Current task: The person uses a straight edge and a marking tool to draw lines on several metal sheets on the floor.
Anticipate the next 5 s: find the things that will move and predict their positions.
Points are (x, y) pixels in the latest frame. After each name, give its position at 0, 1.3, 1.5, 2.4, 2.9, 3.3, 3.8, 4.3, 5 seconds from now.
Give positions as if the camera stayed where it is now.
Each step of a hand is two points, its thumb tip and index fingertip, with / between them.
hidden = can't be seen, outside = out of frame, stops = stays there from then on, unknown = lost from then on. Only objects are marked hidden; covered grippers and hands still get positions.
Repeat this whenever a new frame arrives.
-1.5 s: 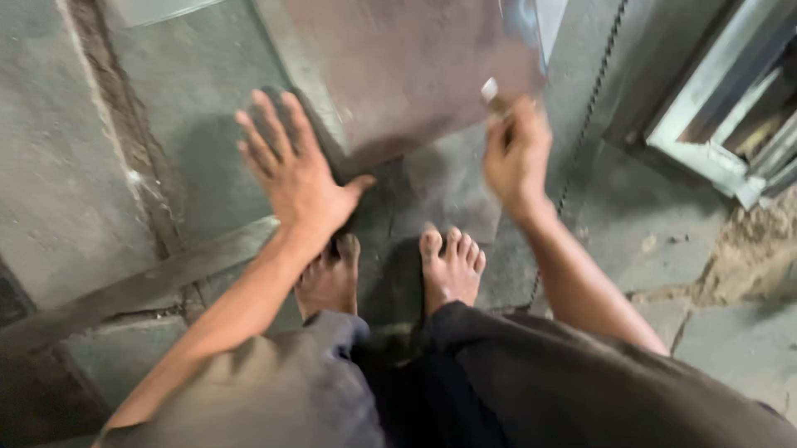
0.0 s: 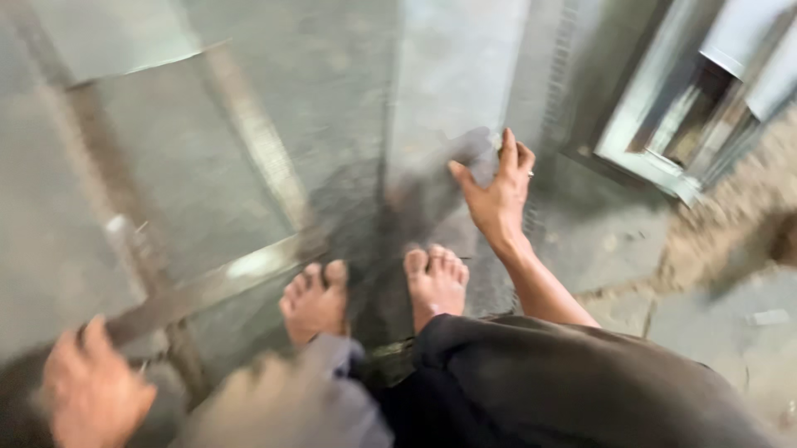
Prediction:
L-shaped steel square ruler: (199, 292) (249, 183) (259, 174) (317, 234) (320, 243) (297, 275) (329, 288) (333, 266) (298, 193)
long metal sheet with rusty edge: (118, 31) (118, 31) (118, 31) (118, 31) outside outside (195, 94) (305, 97) (261, 91)
wide grey metal sheet: (455, 87) outside (531, 69) stops
small marking tool: (502, 152) (477, 93) (502, 135) (404, 231) (440, 263) (429, 269) (432, 277) (425, 267) (492, 144)
left hand: (124, 362)/(110, 332) (217, 240)/(178, 222) (229, 229)/(193, 210) (268, 214)/(241, 192) outside outside/(165, 6) (334, 116)/(336, 152) (389, 169)/(381, 172) (288, 218)/(273, 192)
right hand: (454, 168)/(506, 131) (456, 106)/(491, 73) (481, 142)/(508, 116) (403, 244)/(404, 214) (421, 273)/(434, 248) (418, 276)/(422, 249) (431, 279)/(433, 258) (426, 279)/(437, 255) (457, 159)/(479, 122)

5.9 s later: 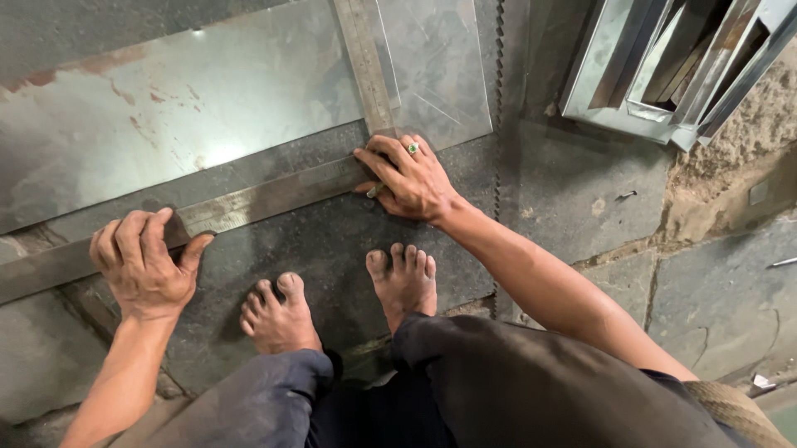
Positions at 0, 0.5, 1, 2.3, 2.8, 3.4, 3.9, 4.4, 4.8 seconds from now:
L-shaped steel square ruler: (212, 215) (211, 215) (207, 217) (205, 212) (201, 218) (176, 230) (220, 215) (166, 195) (171, 199)
small marking tool: (375, 190) (375, 190) (372, 186) (368, 181) (375, 176) (418, 96) (356, 192) (361, 155) (361, 159)
left hand: (211, 236)/(166, 213) (213, 236)/(170, 214) (213, 234)/(169, 212) (212, 228)/(169, 206) (220, 236)/(167, 202) (381, 153)/(348, 28) (245, 239)/(195, 200) (178, 217)/(127, 191) (181, 223)/(128, 199)
right hand: (364, 187)/(357, 149) (363, 188)/(357, 148) (361, 186)/(357, 146) (357, 182)/(356, 141) (368, 178)/(374, 130) (418, 115)/(417, 108) (360, 193)/(352, 156) (360, 157)/(353, 116) (358, 161)/(355, 118)

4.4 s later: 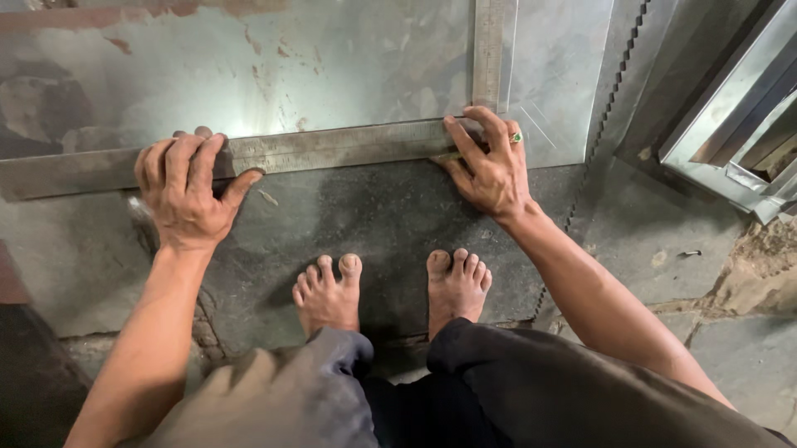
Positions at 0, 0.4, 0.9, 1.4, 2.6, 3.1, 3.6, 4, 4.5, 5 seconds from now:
L-shaped steel square ruler: (255, 154) (258, 163) (252, 170) (279, 148) (260, 146) (247, 149) (252, 154) stops
small marking tool: (446, 157) (445, 161) (438, 165) (452, 147) (441, 145) (474, 118) (513, 87) (512, 99) (510, 113) (406, 136)
left hand: (259, 178)/(218, 142) (260, 184)/(216, 150) (254, 190)/(215, 157) (258, 166)/(214, 134) (263, 164)/(211, 136) (253, 176)/(203, 143) (463, 142)/(466, 36) (464, 153)/(467, 49) (433, 110)/(428, 15) (308, 74)/outside
right hand: (442, 158)/(450, 117) (440, 161)/(452, 120) (438, 166)/(447, 122) (443, 148)/(450, 110) (438, 148)/(449, 110) (438, 168)/(459, 124) (511, 115)/(529, 69) (503, 42)/outside (510, 137)/(508, 114) (450, 162)/(431, 118)

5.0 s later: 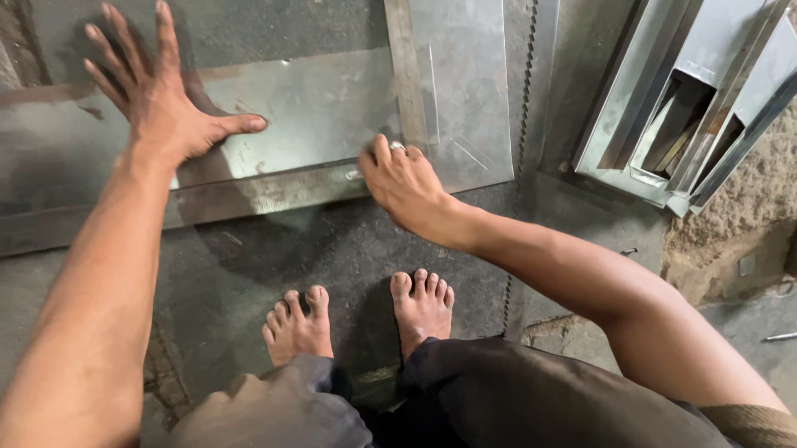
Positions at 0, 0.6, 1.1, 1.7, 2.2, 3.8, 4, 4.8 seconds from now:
L-shaped steel square ruler: (218, 200) (296, 199) (316, 96) (310, 97) (296, 96) (216, 102) stops
small marking tool: (357, 174) (408, 115) (462, 51) (442, 121) (410, 101) hidden (383, 107) (391, 125)
left hand: (266, 130)/(157, 9) (293, 208)/(274, 184) (291, 125)/(288, 85) (307, 119)/(309, 81) (318, 112)/(319, 75) (325, 110)/(325, 75) unknown
right hand: (400, 193)/(377, 157) (402, 198)/(431, 154) (421, 77)/(468, 14) (441, 122)/(443, 91) (397, 86)/(399, 65) (378, 140)/(372, 134) (378, 98)/(377, 82) (379, 126)/(376, 114)

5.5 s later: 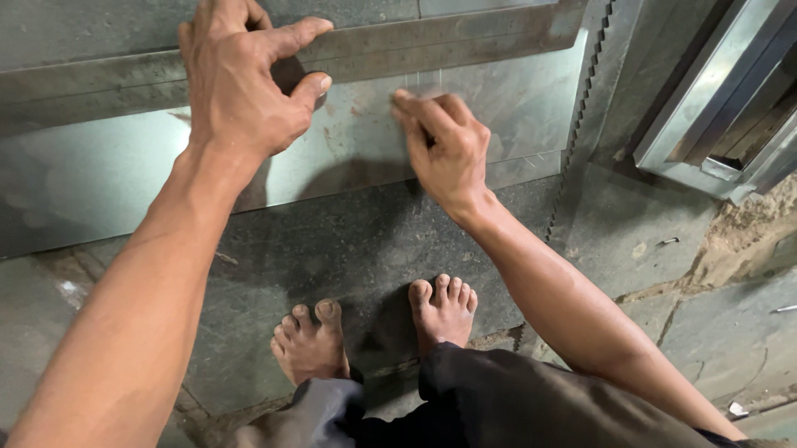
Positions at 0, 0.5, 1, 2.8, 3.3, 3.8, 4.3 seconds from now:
L-shaped steel square ruler: (181, 81) (274, 76) (284, 73) (327, 133) (303, 152) (306, 157) (221, 172)
small marking tool: (401, 102) (381, 166) (395, 98) hidden (443, 156) (443, 156) hidden
left hand: (323, 89)/(324, 32) (327, 97)/(328, 38) (327, 97)/(326, 40) (294, 171)/(298, 132) (340, 165)/(328, 133) (340, 170)/(336, 134) (341, 167)/(338, 131)
right hand: (388, 97)/(381, 74) (393, 176)/(392, 165) (402, 112)/(406, 94) unknown

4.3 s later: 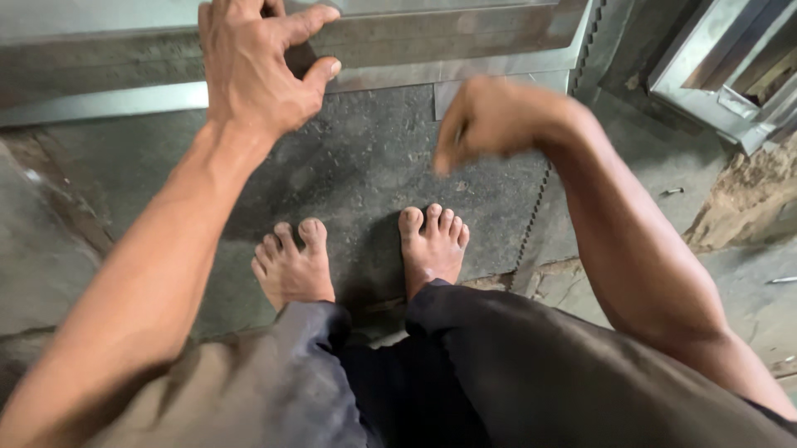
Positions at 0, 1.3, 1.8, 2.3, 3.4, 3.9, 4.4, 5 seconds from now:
L-shaped steel square ruler: (199, 56) (200, 53) (198, 55) (196, 53) (202, 175) (158, 161) (162, 160) (164, 152)
small marking tool: hidden (412, 74) (415, 68) (399, 73) (369, 158) (344, 146) (347, 144) (349, 137)
left hand: (332, 70)/(330, 22) (334, 69)/(332, 23) (335, 72)/(331, 23) (333, 69)/(330, 23) (225, 202)/(195, 148) (174, 188)/(114, 151) (176, 190)/(117, 149) (178, 178)/(124, 143)
right hand: (438, 125)/(439, 114) (418, 85)/(420, 70) (416, 88)/(420, 84) (404, 85)/(406, 68) (365, 173)/(364, 119) (340, 160)/(345, 116) (342, 159)/(349, 113) (345, 153)/(351, 110)

